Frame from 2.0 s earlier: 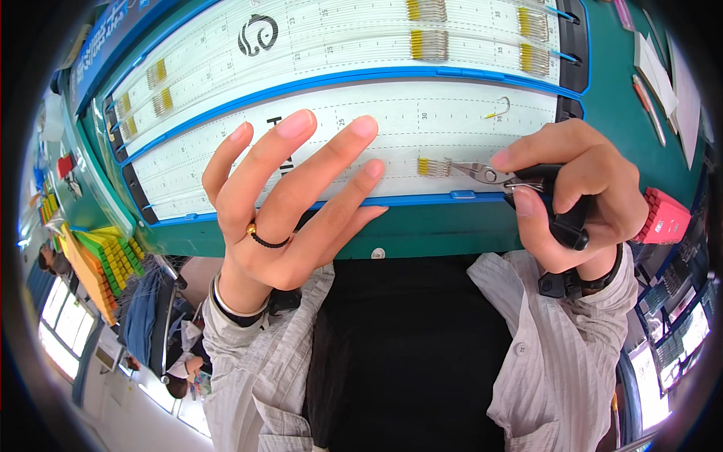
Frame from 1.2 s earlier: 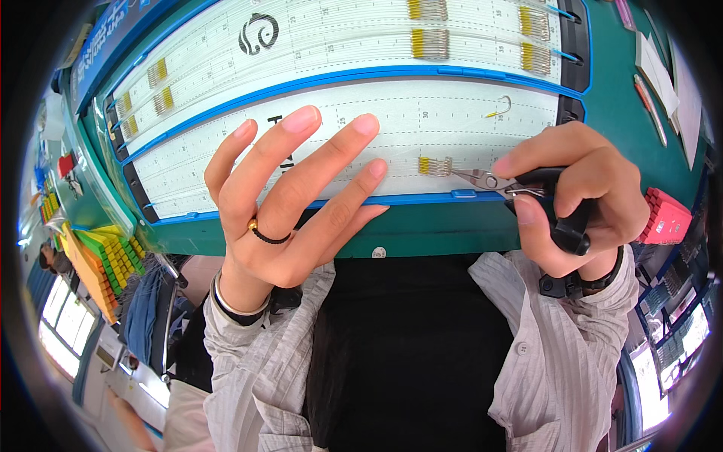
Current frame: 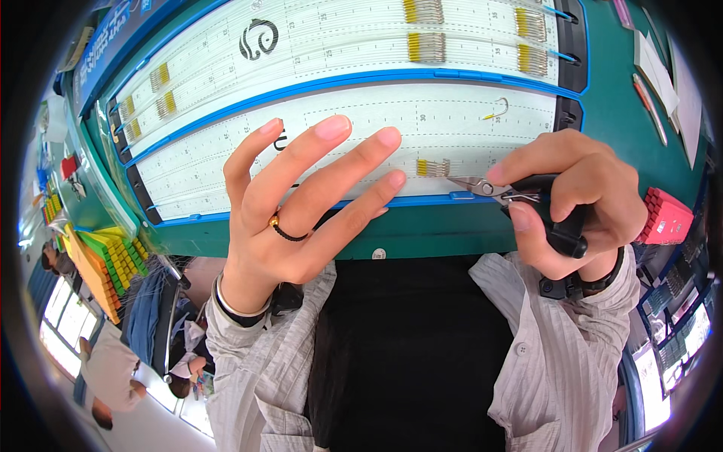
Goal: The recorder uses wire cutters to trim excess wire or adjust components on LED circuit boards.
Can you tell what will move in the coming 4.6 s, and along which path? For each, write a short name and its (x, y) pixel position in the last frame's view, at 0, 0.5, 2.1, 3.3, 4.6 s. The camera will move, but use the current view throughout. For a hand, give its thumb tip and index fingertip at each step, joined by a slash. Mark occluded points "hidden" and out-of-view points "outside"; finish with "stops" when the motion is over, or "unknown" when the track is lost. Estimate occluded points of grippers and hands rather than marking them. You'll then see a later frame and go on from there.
black-handled pliers: (508, 191) (504, 189) (509, 191) (509, 186) (590, 98)
left hand: (367, 202)/(391, 180) (367, 197)/(396, 180) (370, 204)/(388, 174) (371, 203)/(379, 167) (425, 169)/(400, 135)
right hand: (516, 204)/(559, 207) (512, 199)/(555, 209) (514, 194)/(558, 212) (518, 190)/(564, 209) (638, 108)/(595, 82)

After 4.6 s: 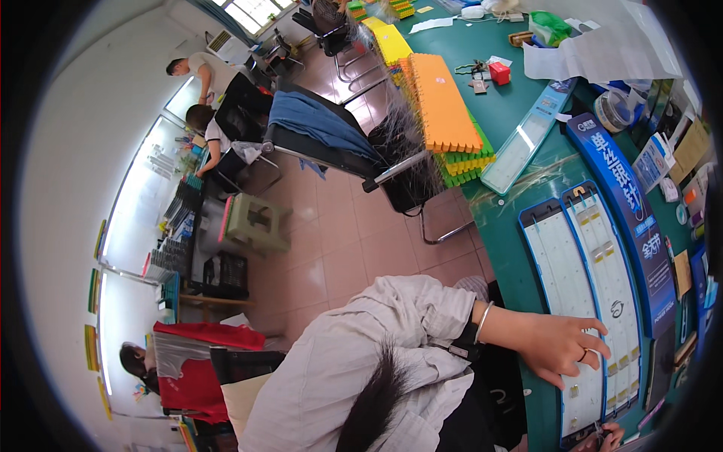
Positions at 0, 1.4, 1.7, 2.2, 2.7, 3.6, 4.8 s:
left hand: (560, 390)/(570, 373) (589, 402)/(598, 397) (593, 406)/(603, 401) (590, 408)/(600, 404) (593, 402)/(604, 396) (611, 380)/(626, 373) (604, 392)/(622, 392)
right hand: (609, 447)/(607, 431) (613, 433)/(607, 436) (618, 429)/(611, 433) (618, 431)/(611, 433) (604, 451)/(604, 447) (606, 451)/(609, 447) (619, 432)/(625, 428)

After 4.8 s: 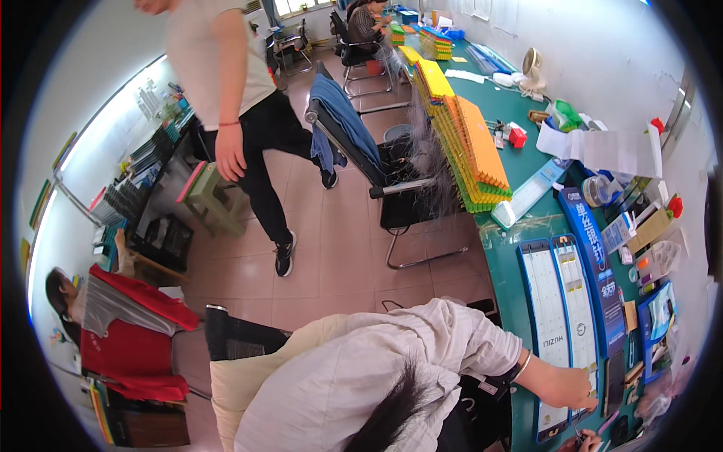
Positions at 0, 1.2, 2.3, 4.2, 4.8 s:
fishing hook leader with yellow wrap: hidden (538, 406) (554, 394) (549, 420) (548, 422)
left hand: (566, 402)/(583, 400) (548, 400)/(576, 402) (561, 406)/(572, 433) unknown
right hand: (580, 439)/(583, 437) (552, 431)/(555, 445) (561, 421)/(560, 434) (560, 439)/(560, 451) (560, 442)/outside

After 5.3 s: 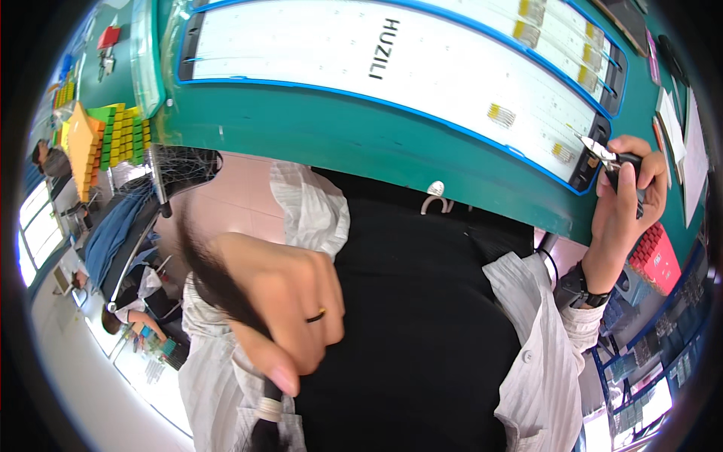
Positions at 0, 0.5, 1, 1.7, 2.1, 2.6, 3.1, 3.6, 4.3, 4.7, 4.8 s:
black-handled pliers: (613, 160) (602, 167) (596, 184) (597, 188) (597, 184) (601, 187) (659, 287) (643, 289) (632, 421) hidden hidden
fishing hook leader with yellow wrap: (572, 129) (550, 128) (538, 163) (539, 173) (546, 159) (547, 155) hidden hidden hidden hidden hidden
left hand: (292, 389)/(273, 347) (479, 245)/(502, 168) (488, 178)/(530, 145) (480, 156)/(527, 154) (485, 162)/(518, 141) (483, 162)/(512, 133) (463, 136)/(507, 118) (469, 128)/(513, 111) (539, 248)/(636, 193) (572, 389)/(602, 381) (591, 357)/(595, 349)
right hand: (625, 160)/(639, 180) (607, 166)/(627, 186) (597, 187)/(625, 209) (608, 191)/(628, 209) (605, 187)/(627, 205) (608, 189)/(631, 206) (667, 298)/(675, 297) (646, 277)/(650, 283) unknown

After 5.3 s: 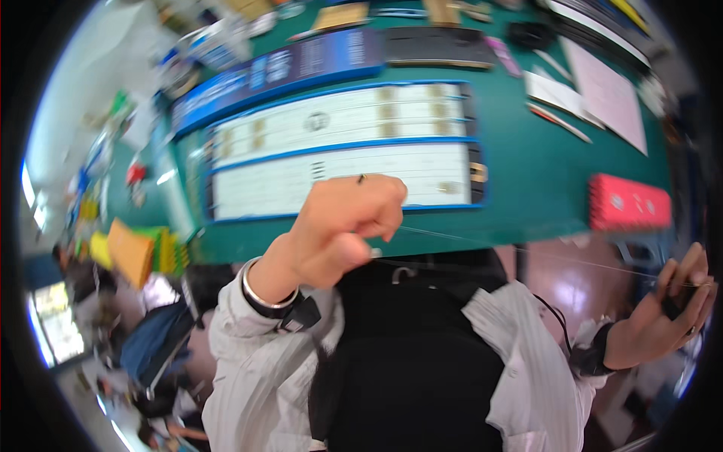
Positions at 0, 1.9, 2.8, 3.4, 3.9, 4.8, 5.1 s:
black-handled pliers: (676, 301) (371, 233) (469, 158) (436, 175) (435, 177) (443, 184) (444, 185)
fishing hook leader with yellow wrap: (542, 254) (351, 264) (371, 210) (384, 176) (385, 174) (402, 193) (403, 193)
left hand: (357, 252)/(358, 239) (204, 216)/(203, 210) (371, 196)/(370, 179) (369, 184)/(343, 171) (370, 184)/(342, 176) (364, 235)/(382, 205) (362, 232)/(385, 206)

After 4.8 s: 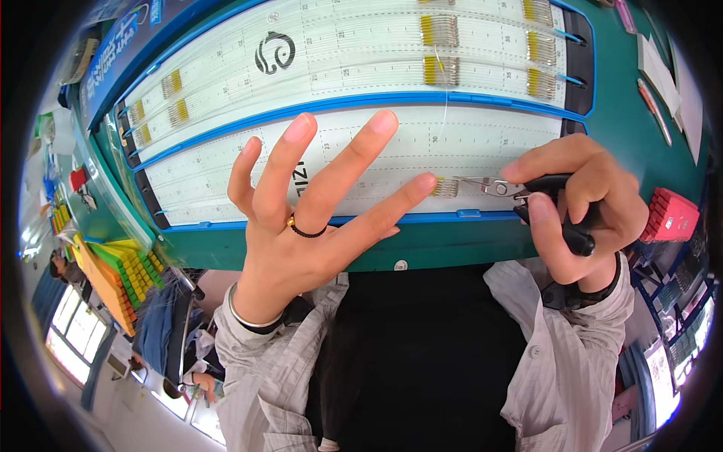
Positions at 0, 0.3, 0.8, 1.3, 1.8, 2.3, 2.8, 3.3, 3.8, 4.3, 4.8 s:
black-handled pliers: (523, 192) (524, 193) (521, 194) (518, 196) (617, 195) (602, 199) (603, 204) (601, 209) (602, 212) (603, 187) (540, 80)
fishing hook leader with yellow wrap: (447, 179) (449, 179) (444, 178) (443, 180) (434, 182) (431, 141) (427, 101) (421, 64) (417, 64) (405, 38) (377, 90)
left hand: (379, 218)/(411, 186) (376, 212)/(414, 185) (381, 218)/(402, 185) (383, 223)/(400, 185) (390, 167)/(403, 161) (426, 66)/(396, 73) (416, 62)/(390, 67) (406, 75)/(387, 80) (401, 66)/(392, 68) (377, 60)/(372, 63) (353, 102)/(348, 106)
right hand: (541, 194)/(577, 217) (541, 197)/(575, 219) (529, 203)/(570, 218) (527, 202)/(568, 220) (646, 197)/(644, 183) (629, 193)/(630, 184) (626, 197)/(629, 184) (624, 201)/(628, 184) (622, 204)/(629, 188) (613, 188)/(635, 184) (538, 94)/(592, 99)

